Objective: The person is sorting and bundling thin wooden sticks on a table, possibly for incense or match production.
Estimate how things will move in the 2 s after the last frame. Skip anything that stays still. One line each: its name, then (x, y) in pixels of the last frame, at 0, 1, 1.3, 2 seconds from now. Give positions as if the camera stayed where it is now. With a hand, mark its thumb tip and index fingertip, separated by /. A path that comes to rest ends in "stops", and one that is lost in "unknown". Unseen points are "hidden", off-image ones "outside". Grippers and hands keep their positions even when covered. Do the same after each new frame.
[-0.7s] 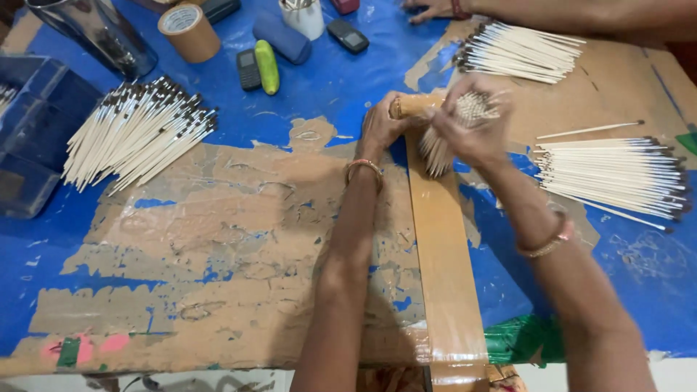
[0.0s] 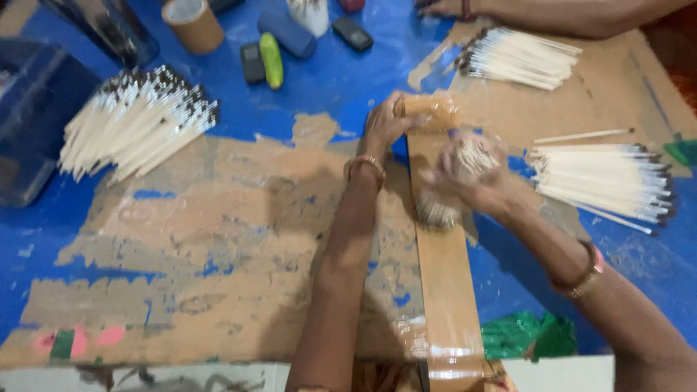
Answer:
bundle of thin wooden-handled brushes: (457, 180) (472, 133) (466, 181) (420, 139)
right hand: (480, 147)/(458, 145) (430, 139)/(446, 131) (434, 184)/(445, 171) (388, 140)/(393, 122)

